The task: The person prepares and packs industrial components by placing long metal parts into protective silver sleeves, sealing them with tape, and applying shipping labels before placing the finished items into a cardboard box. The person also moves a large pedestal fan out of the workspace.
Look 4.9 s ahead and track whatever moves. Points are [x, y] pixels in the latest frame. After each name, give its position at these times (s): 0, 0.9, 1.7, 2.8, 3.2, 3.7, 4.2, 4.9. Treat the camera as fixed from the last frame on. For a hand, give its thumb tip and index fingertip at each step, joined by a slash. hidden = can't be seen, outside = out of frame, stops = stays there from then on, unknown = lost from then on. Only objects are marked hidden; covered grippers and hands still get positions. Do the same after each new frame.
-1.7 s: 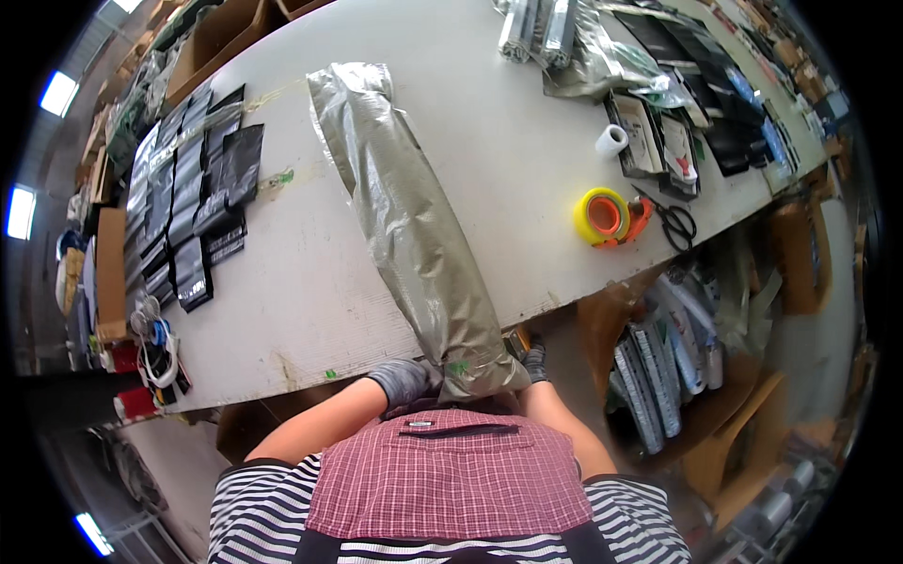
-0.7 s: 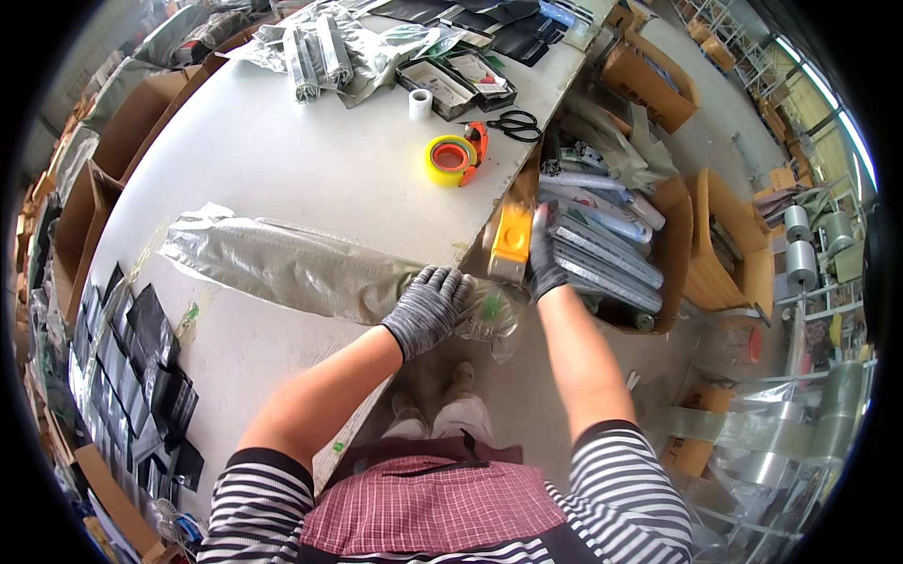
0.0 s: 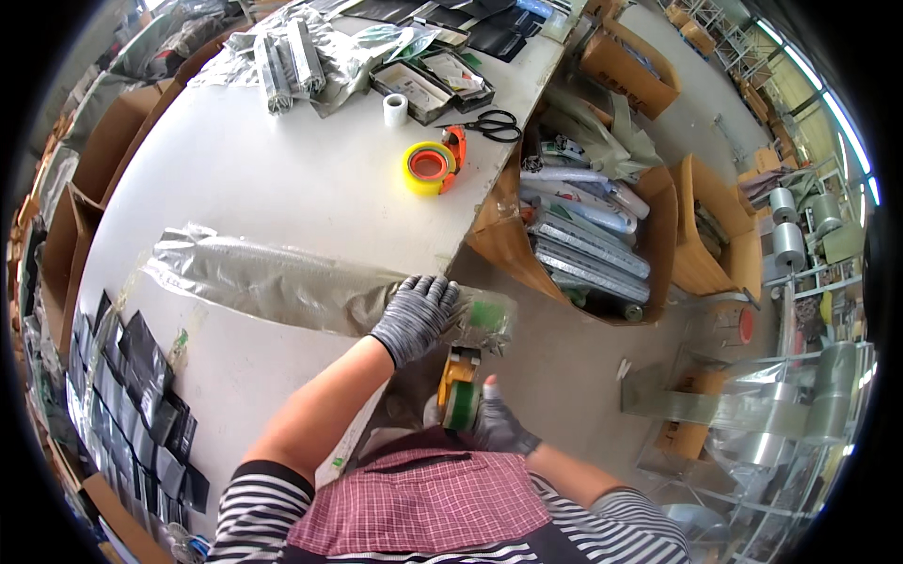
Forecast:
long package in silver sleeve: [327, 289] [311, 281] [325, 302] [302, 365] [336, 384] [351, 364] [342, 352] [327, 347]
green tape roll in yellow-orange dispenser: [459, 392] [468, 202] [339, 169] stops
yellow tape roll in red-orange dispenser: [432, 164] [432, 164] [432, 164] [432, 164] [432, 164] [432, 164] [432, 164] [434, 205]
left hand: [442, 328]/[448, 287] [509, 326]/[494, 301] [214, 261]/[200, 275] [399, 453]/[393, 439] [400, 475]/[379, 460] [411, 444]/[424, 445] [428, 449]/[435, 445] [353, 412]/[345, 389]
right hand: [505, 359]/[458, 361] [462, 240]/[459, 210] [504, 285]/[504, 276] [406, 369]/[417, 361] [472, 377]/[440, 378] [454, 379]/[455, 381] [467, 328]/[465, 328] [453, 159]/[422, 175]

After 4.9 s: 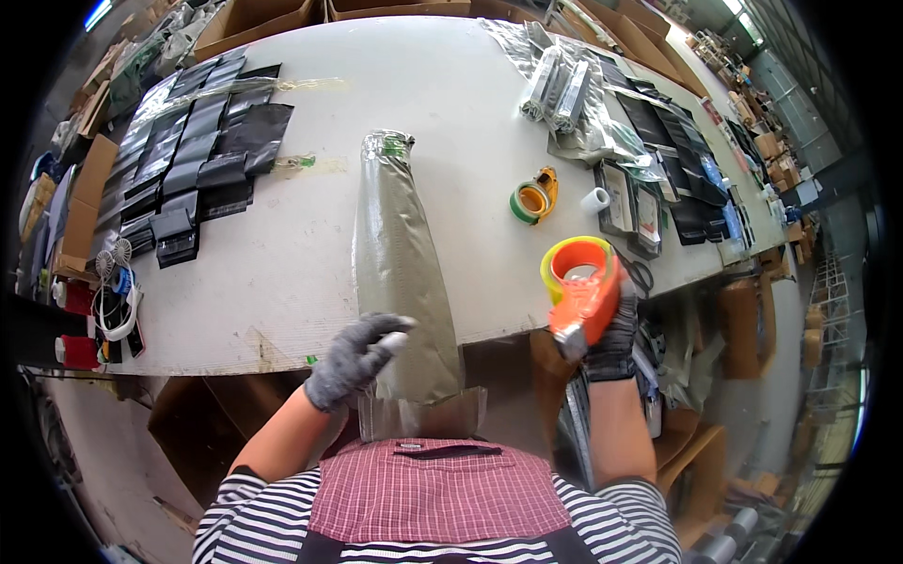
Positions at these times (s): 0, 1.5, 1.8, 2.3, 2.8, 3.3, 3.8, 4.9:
long package in silver sleeve: [405, 289] [405, 289] [418, 281] [415, 282] [421, 279] [416, 279] [416, 287] [424, 293]
yellow tape roll in red-orange dispenser: [581, 286] [447, 366] [479, 366] [566, 362] [515, 428] [527, 426] hidden [567, 307]
left hand: [398, 347]/[405, 327] [368, 375]/[379, 353] [433, 356]/[473, 335] [438, 357]/[480, 334] [441, 357]/[483, 334] [439, 362]/[481, 337] [423, 362]/[467, 342] [499, 417]/[513, 397]
right hand: [618, 273]/[589, 261] [452, 366]/[431, 363] [463, 372]/[440, 364] [615, 384]/[570, 349] [582, 458]/[533, 401] [597, 456]/[551, 402] [500, 389]/[474, 379] [542, 325]/[552, 307]

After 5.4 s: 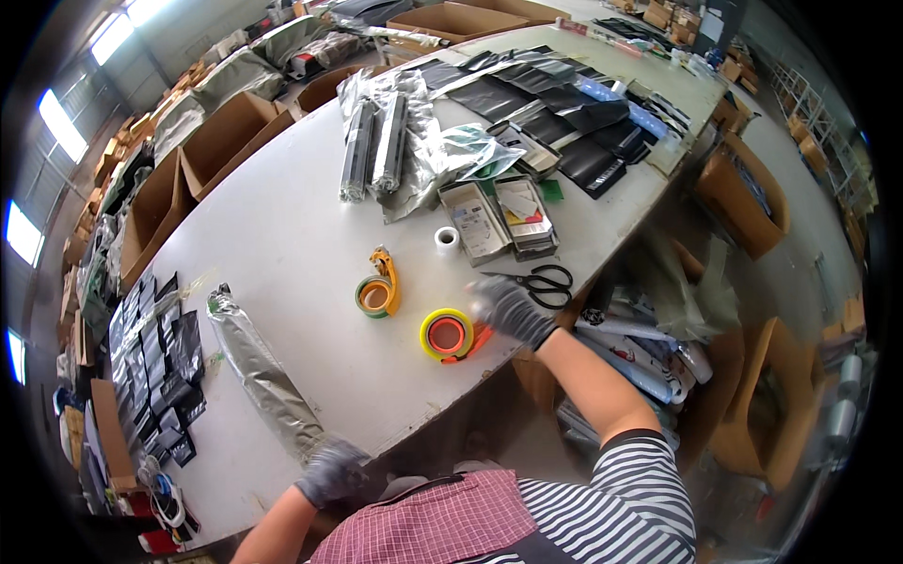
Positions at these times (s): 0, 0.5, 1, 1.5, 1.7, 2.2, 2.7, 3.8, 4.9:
white shipping label: [477, 223] [477, 223] [463, 226] [320, 400] [320, 416] [290, 421] [266, 431] [275, 421] [259, 379]
left hand: [355, 477]/[353, 459] [331, 453]/[275, 435] [330, 449]/[277, 432] [321, 419]/[341, 405] [323, 450]/[329, 425] [298, 471]/[268, 420] [280, 467]/[255, 423] [242, 425]/[250, 422] [279, 369]/[258, 353]
right hand: [472, 305]/[468, 289] [469, 240]/[469, 232] [474, 222]/[478, 223] [353, 424]/[345, 393] [347, 435]/[349, 426] [315, 442]/[319, 438] [315, 458]/[316, 454] [403, 410]/[408, 410] [356, 477]/[365, 449]

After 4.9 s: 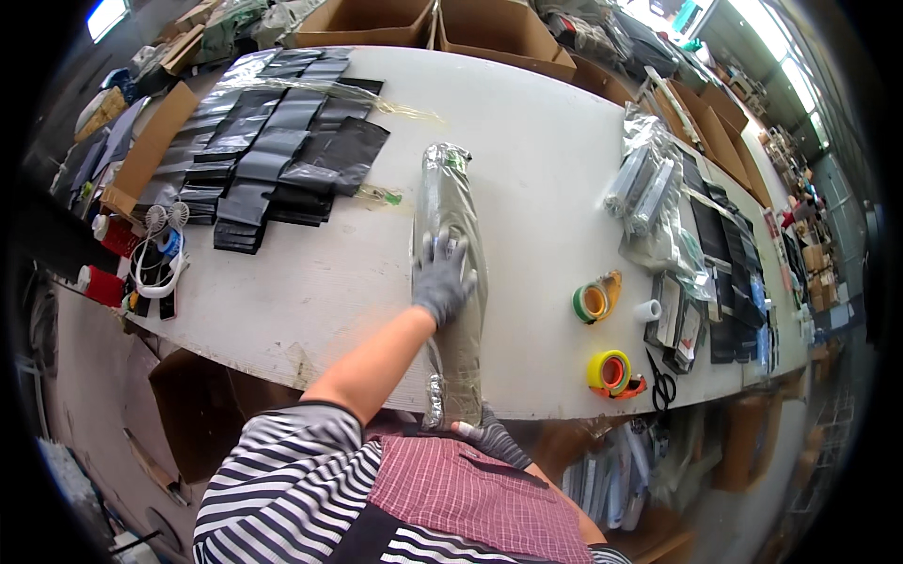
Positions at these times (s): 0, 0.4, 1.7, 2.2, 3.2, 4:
long package in silver sleeve: [453, 289] [487, 298] hidden hidden hidden hidden
white shipping label: [475, 279] [473, 259] hidden hidden hidden hidden
plastic-wrapped long metal parts: hidden hidden hidden hidden [586, 507] [563, 510]
left hand: [470, 275]/[459, 242] [465, 267]/[488, 269] [427, 304]/[434, 293] [540, 387]/[548, 382] [543, 423]/[555, 424] [642, 444]/[646, 448]
right hand: [458, 423]/[468, 399] [538, 424]/[519, 408] [499, 386]/[508, 386] [520, 416]/[512, 418] [646, 466]/[645, 466] [558, 490]/[560, 490]

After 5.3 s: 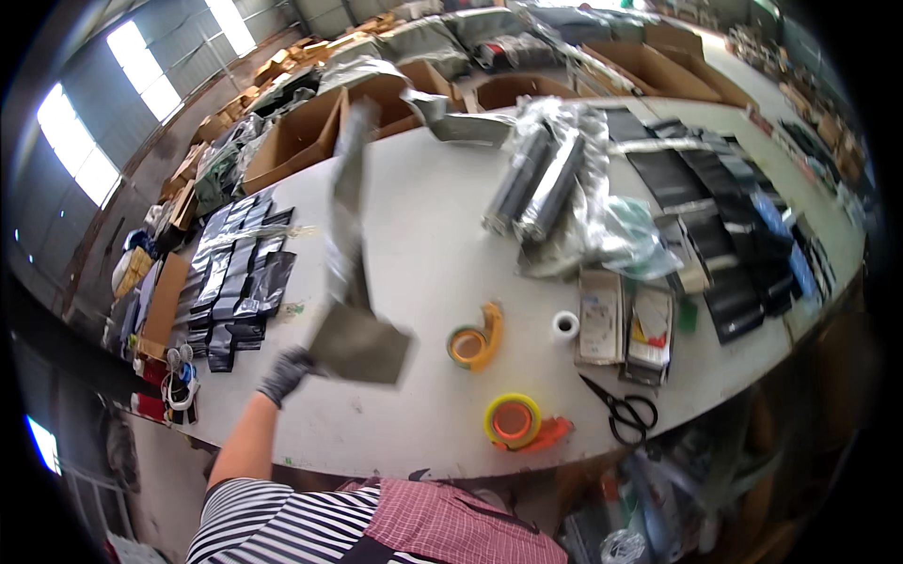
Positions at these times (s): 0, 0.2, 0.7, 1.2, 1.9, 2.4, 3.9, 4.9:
silver protective sleeve: [348, 268] [386, 303] [391, 297] [362, 300] [366, 288] [379, 314] [351, 287] [359, 278]
plastic-wrapped long metal parts: hidden hidden [649, 342] [434, 221] [425, 245] [425, 245] [425, 245] [411, 383]
silver protective sleeve: [454, 120] [434, 84] [434, 84] hidden hidden hidden hidden hidden
left hand: [308, 368]/[312, 359] [351, 392]/[355, 387] [343, 393]/[344, 388] [309, 405]/[310, 403] [315, 384]/[318, 381] [322, 432]/[337, 427] [365, 401]/[369, 377] [355, 392]/[359, 381]
right hand: [674, 539]/[665, 527] [694, 523]/[688, 506] [657, 400]/[637, 369] [435, 233]/[447, 230] [555, 446]/[555, 436] [415, 382]/[400, 402] [367, 370]/[381, 384] [403, 448]/[444, 411]

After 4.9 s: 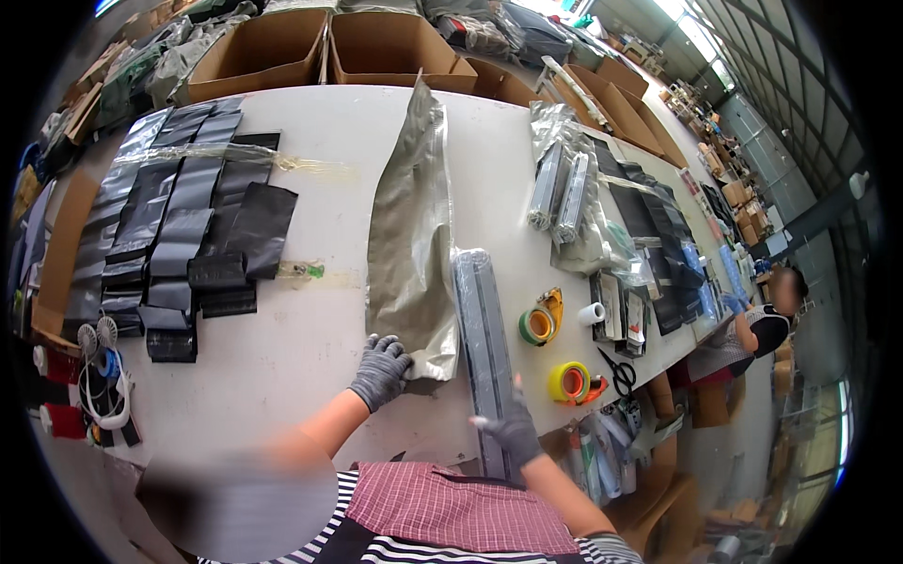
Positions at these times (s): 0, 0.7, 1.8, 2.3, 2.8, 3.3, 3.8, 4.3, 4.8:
silver protective sleeve: [412, 240] [435, 265] [399, 188] [418, 196] [428, 292] [457, 290] [594, 306] [659, 289] [659, 289]
plastic-wrapped long metal parts: [487, 360] [463, 437] [406, 377] [417, 358] hidden hidden hidden hidden hidden
left hand: [401, 375]/[407, 362] [416, 348]/[419, 352] [365, 289]/[362, 276] [383, 310]/[378, 306] [417, 442]/[418, 437] [440, 419]/[435, 419] [406, 423]/[387, 414] [363, 401]/[335, 384] [609, 344]/[597, 320]
right hand: [480, 425]/[525, 383] [509, 507]/[529, 463] [426, 328]/[436, 315] [440, 295]/[441, 296] [457, 453]/[455, 446] [472, 411]/[462, 411] [582, 355]/[578, 349] [621, 312]/[619, 313] [628, 332]/[625, 327]

